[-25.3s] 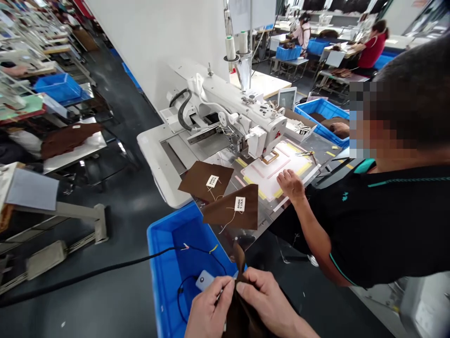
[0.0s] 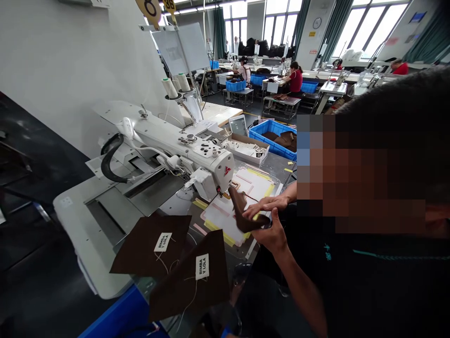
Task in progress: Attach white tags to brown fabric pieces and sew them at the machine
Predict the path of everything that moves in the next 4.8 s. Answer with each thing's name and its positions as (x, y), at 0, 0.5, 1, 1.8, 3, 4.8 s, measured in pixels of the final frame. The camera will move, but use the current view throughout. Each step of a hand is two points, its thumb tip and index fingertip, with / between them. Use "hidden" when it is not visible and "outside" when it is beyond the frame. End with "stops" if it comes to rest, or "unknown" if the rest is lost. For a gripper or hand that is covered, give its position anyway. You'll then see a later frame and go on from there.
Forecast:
brown fabric piece with white tag: (193, 277) (193, 277) (188, 295) (171, 336) outside outside
right hand: (256, 214)/(238, 226) outside (213, 272)/(219, 261) (197, 328)/(202, 334) outside outside

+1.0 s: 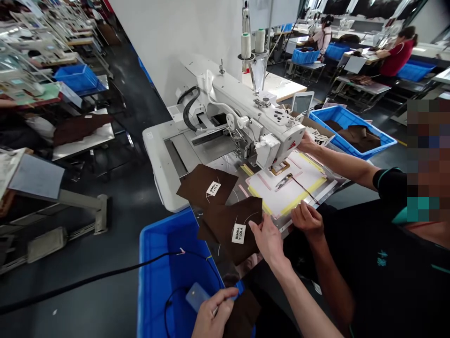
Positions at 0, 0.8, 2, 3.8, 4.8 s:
brown fabric piece with white tag: (243, 315) (232, 314) outside hidden (362, 297)
brown fabric piece with white tag: (233, 230) (227, 248) (204, 315) outside hidden
left hand: (233, 291)/(239, 290) (225, 254)/(236, 259) (211, 319)/(220, 310) unknown
right hand: (254, 224)/(259, 219) (247, 253)/(247, 260) (242, 321)/(234, 326) outside (377, 262)/(348, 273)

